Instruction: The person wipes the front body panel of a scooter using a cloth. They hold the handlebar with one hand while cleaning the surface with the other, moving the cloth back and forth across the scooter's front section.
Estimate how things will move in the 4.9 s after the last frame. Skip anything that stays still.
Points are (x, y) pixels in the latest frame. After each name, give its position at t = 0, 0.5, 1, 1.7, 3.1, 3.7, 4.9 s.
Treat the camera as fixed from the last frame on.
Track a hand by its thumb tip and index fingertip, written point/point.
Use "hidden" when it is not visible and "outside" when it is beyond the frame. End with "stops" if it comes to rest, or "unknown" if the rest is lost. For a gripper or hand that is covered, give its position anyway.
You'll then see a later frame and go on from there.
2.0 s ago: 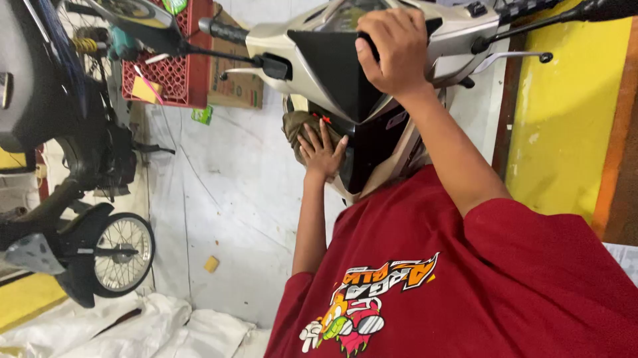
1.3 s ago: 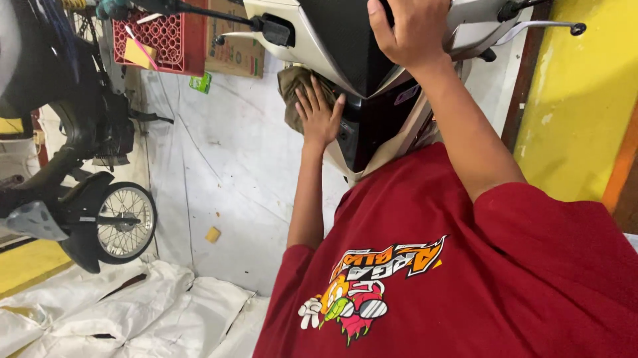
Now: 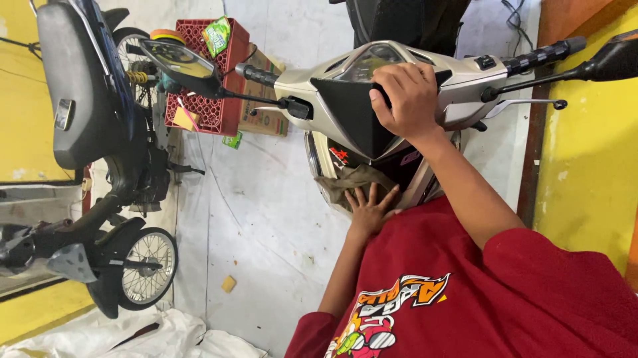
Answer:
olive green cloth: (351, 185) (333, 161) (337, 172) (318, 189) (292, 208) (292, 211) (335, 233)
left hand: (399, 209)/(395, 183) (390, 184)/(376, 156) (373, 185)/(368, 160) (361, 202)/(346, 182) (318, 187)/(295, 186) (330, 191)/(307, 184) (361, 197)/(331, 202)
right hand: (373, 89)/(376, 81) (374, 89)/(377, 79) (368, 93)/(371, 84) (337, 112)/(341, 87) (320, 139)/(314, 106) (326, 134)/(317, 105) (268, 126)/(237, 91)

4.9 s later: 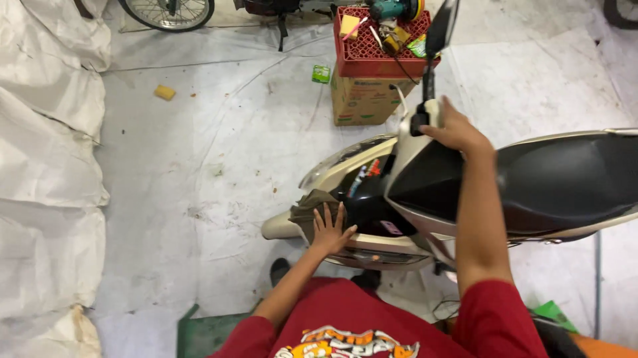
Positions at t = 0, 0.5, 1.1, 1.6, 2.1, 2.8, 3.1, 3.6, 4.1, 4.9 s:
olive green cloth: (314, 212) (342, 192) (302, 192) (335, 213) (293, 207) (327, 187) (312, 199) (317, 183) (376, 199) (349, 215)
left hand: (356, 228)/(342, 202) (383, 217)/(380, 197) (328, 195)/(314, 179) (376, 241)/(374, 217) (321, 193)/(298, 187) (323, 193)/(314, 176) (335, 202)/(327, 193) (330, 198)/(323, 185) (386, 228)/(386, 212) (366, 236)/(356, 214)
right hand: (420, 132)/(443, 98) (393, 124)/(413, 100) (400, 125)/(411, 104) (393, 124)/(402, 109) (395, 121)/(406, 105) (396, 116)/(408, 100) (398, 115)/(409, 100) (401, 117)/(415, 101) (416, 126)/(424, 106) (420, 131)/(427, 109)

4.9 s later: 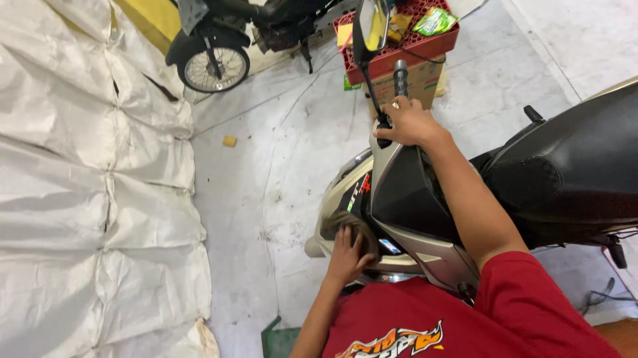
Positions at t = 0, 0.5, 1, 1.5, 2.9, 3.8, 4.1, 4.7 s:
olive green cloth: (348, 231) (323, 234) (351, 213) (325, 242) (342, 191) (328, 221) (314, 236) (317, 222)
left hand: (369, 249)/(356, 228) (342, 234)/(324, 223) (377, 247)/(366, 220) (342, 249)/(326, 233) (361, 221)/(352, 200) (352, 238)/(342, 215) (344, 246)/(331, 221) (345, 243)/(335, 220)
right hand: (375, 136)/(382, 109) (377, 138)/(388, 104) (376, 159)/(386, 107) (376, 157)/(383, 111) (361, 156)/(371, 111) (373, 158)/(383, 110) (370, 154)/(375, 111) (362, 150)/(367, 105)

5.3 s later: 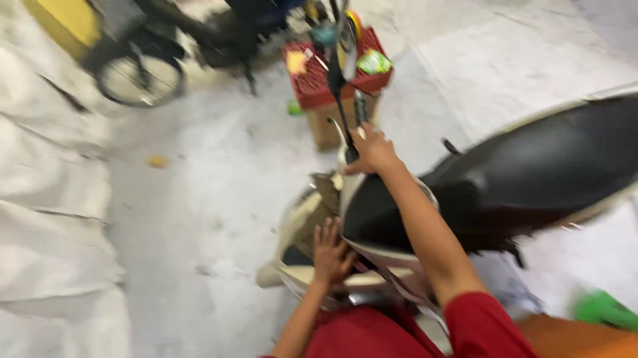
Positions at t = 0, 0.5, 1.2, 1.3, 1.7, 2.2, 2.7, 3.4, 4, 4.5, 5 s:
olive green cloth: (324, 214) (301, 231) (335, 245) (319, 244) (297, 261) (310, 216) (311, 252) (324, 239) (300, 261) (295, 247) (331, 232)
left hand: (354, 248)/(349, 226) (317, 228)/(308, 213) (363, 274)/(359, 242) (349, 265)/(336, 232) (332, 256)/(310, 238) (333, 219)/(326, 200) (347, 279)/(330, 248) (370, 274)/(360, 241) (337, 259)/(320, 235) (318, 242)/(306, 225) (361, 264)/(363, 244)
right hand: (345, 175)/(352, 130) (361, 180)/(371, 139) (366, 181)/(371, 139) (365, 180)/(369, 139) (357, 182)/(365, 138) (361, 181)/(368, 135) (362, 186)/(369, 140) (363, 190)/(370, 145) (357, 187)/(359, 145) stops

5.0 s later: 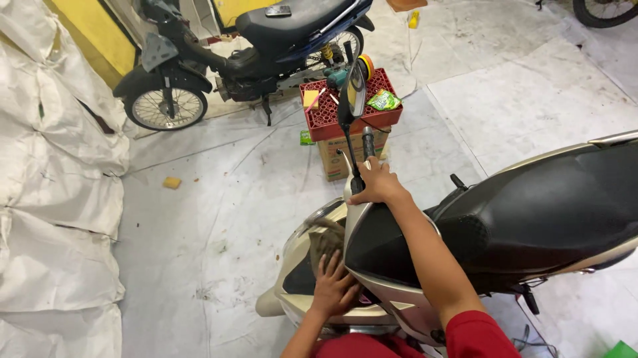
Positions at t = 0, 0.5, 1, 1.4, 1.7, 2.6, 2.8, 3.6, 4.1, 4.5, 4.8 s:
olive green cloth: (327, 249) (276, 287) (330, 248) (286, 266) (290, 275) (305, 276) (333, 249) (307, 257) (278, 262) (318, 245) (291, 249)
left hand: (356, 282)/(358, 261) (298, 268)/(285, 256) (362, 292)/(366, 274) (304, 269)/(297, 250) (324, 270)/(308, 253) (341, 282)/(323, 254) (370, 295)/(371, 269) (347, 268)/(333, 249) (299, 262)/(284, 251) (348, 256)/(342, 232) (321, 245)/(312, 228)

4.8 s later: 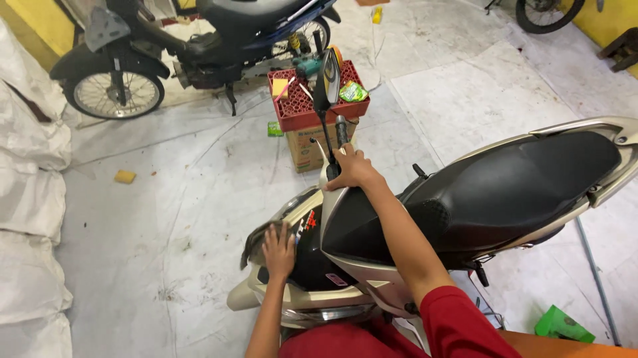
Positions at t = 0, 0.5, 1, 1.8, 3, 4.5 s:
olive green cloth: (265, 242) (305, 256) (263, 267) (267, 258) (262, 242) (275, 254)
left hand: (295, 237)/(287, 220) (324, 300)/(332, 282) (298, 261)/(279, 245) (295, 243)/(280, 232) (289, 245)/(279, 228) (313, 273)/(298, 243)

